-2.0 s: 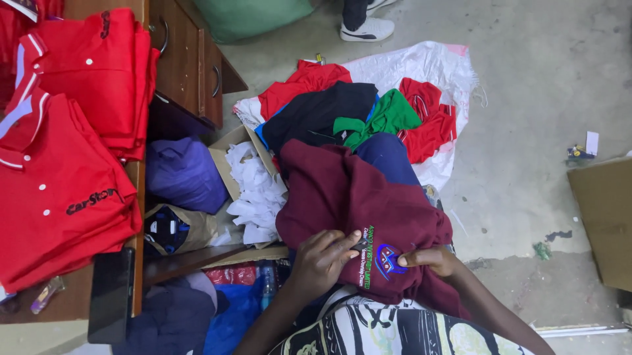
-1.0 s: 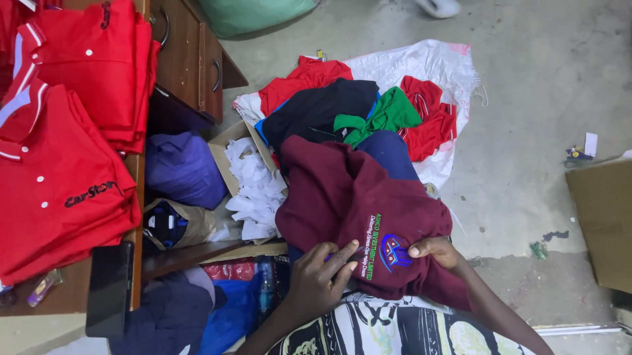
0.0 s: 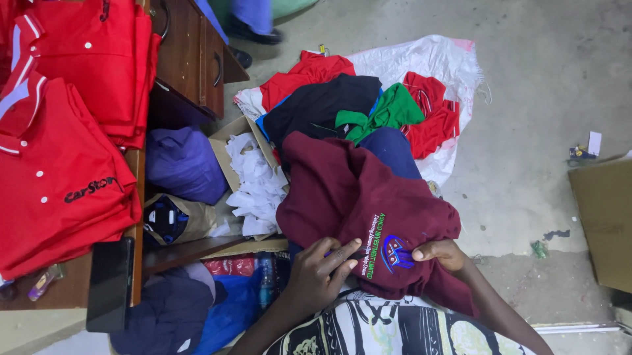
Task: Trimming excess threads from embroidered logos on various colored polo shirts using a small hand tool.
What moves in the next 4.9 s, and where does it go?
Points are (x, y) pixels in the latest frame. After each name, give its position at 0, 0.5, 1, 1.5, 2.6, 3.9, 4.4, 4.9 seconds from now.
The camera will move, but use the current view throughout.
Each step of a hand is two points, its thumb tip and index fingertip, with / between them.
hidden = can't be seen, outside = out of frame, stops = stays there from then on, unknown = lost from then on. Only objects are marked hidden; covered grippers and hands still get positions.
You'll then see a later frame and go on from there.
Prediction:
right hand: (419, 259)/(402, 229) (419, 257)/(410, 242) (420, 255)/(414, 249) (422, 257)/(415, 247) (419, 242)/(411, 240) (417, 240)/(401, 240) (424, 241)/(389, 223) (421, 240)/(380, 213)

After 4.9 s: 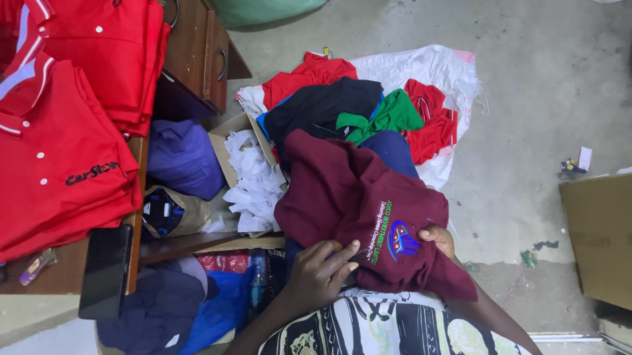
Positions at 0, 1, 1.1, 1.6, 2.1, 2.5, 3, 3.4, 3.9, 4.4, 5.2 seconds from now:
purple thread snips: (349, 259) (351, 259) (350, 258) (352, 257) (351, 255) (354, 254) hidden hidden hidden (331, 278) (105, 277)
left hand: (353, 265)/(356, 243) (353, 263)/(358, 242) (352, 263)/(359, 243) (352, 262)/(361, 244) (354, 260)/(357, 239) (353, 256)/(356, 240) (351, 234)/(356, 212) (324, 201)/(330, 182) (373, 259)/(389, 242) (347, 287)/(362, 286) (123, 271)/(104, 269)
right hand: (422, 240)/(382, 213) (426, 261)/(394, 238) (427, 265)/(394, 241) (425, 278)/(393, 253) (402, 250)/(373, 229) (404, 249)/(375, 227) (407, 252)/(400, 248) (403, 247)/(397, 248) (400, 248)/(393, 247) (398, 244)/(392, 241) unknown

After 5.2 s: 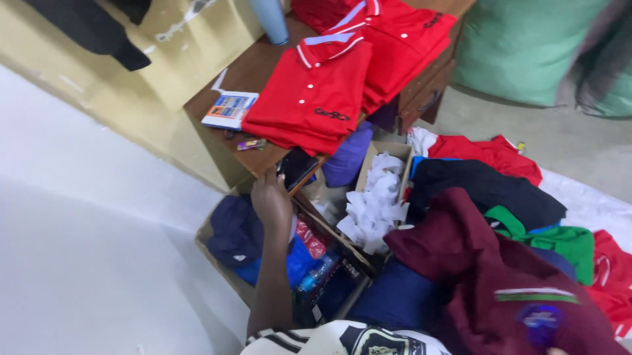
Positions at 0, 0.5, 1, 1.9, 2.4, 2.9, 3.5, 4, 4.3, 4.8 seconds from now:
maroon polo shirt: hidden hidden (492, 297) (535, 320) (533, 305) (503, 296) (502, 299) (496, 291) stops
purple lighter: (251, 144) (249, 138) (294, 169) outside (521, 324) (510, 306) (502, 314) (501, 305) (503, 304) (509, 306)
left hand: (285, 178)/(277, 167) (254, 144)/(251, 138) (294, 181)/(291, 167) outside (508, 311)/(508, 335) (501, 290)/(506, 320) (490, 307)/(487, 319) (500, 292)/(486, 318) (500, 291)/(487, 318) (508, 295)/(492, 321)

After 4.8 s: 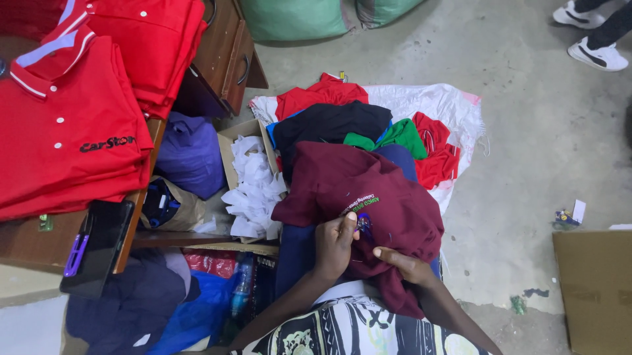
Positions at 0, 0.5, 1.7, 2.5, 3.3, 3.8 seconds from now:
maroon polo shirt: (362, 207) (362, 206) (361, 209) (361, 224) (376, 228) (369, 227)
purple lighter: (355, 224) (359, 226) (362, 232) (319, 199) (318, 219) (312, 197)
left hand: (353, 214)/(357, 241) (356, 216)/(360, 244) (361, 226)/(357, 253) (332, 211)/(326, 195) (324, 236)/(320, 233) (331, 192)/(322, 182)
right hand: (380, 257)/(376, 257) (379, 258)/(374, 259) (387, 254)/(382, 244) (403, 273)/(391, 269) (424, 246)/(439, 213) (366, 270)/(404, 217)

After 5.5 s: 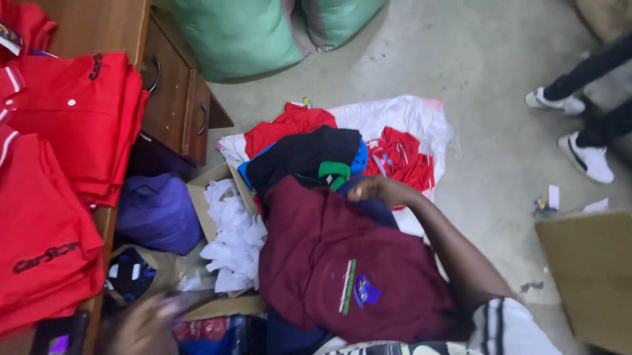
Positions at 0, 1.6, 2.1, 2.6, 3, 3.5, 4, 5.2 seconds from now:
purple thread snips: (183, 304) hidden (389, 301) hidden hidden hidden (361, 230) (368, 234)
black polo shirt with green collar: (301, 156) (329, 193) (384, 214) (349, 210) (361, 210) (358, 216) (367, 212) (362, 211)
right hand: (360, 192)/(351, 196) (323, 222)/(304, 212) (475, 176)/(465, 175) (408, 256)/(403, 258) (410, 235)/(407, 219) (419, 245)/(403, 241) (413, 239)/(405, 229) (412, 242)/(402, 239)

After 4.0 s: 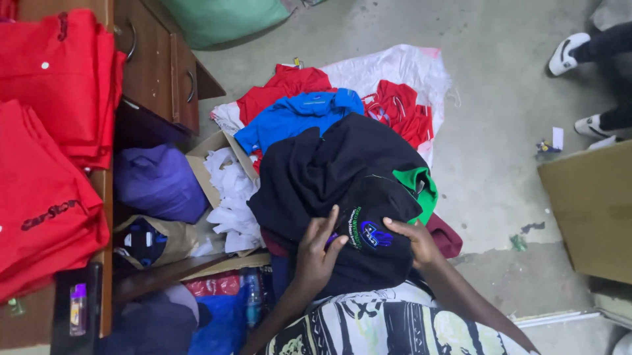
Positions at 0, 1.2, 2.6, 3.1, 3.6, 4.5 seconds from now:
purple thread snips: (333, 240) (344, 247) (346, 247) (347, 245) (347, 246) (353, 251)
left hand: (346, 242)/(342, 212) (353, 250)/(353, 229) (353, 248)/(356, 233) (352, 248)/(354, 230) (352, 251)/(354, 232) (354, 255)/(354, 234)
right hand: (388, 223)/(380, 213) (387, 227)/(378, 224) (391, 232)/(385, 227) (385, 232)/(376, 232) (387, 230)/(377, 229) (390, 220)/(378, 226)

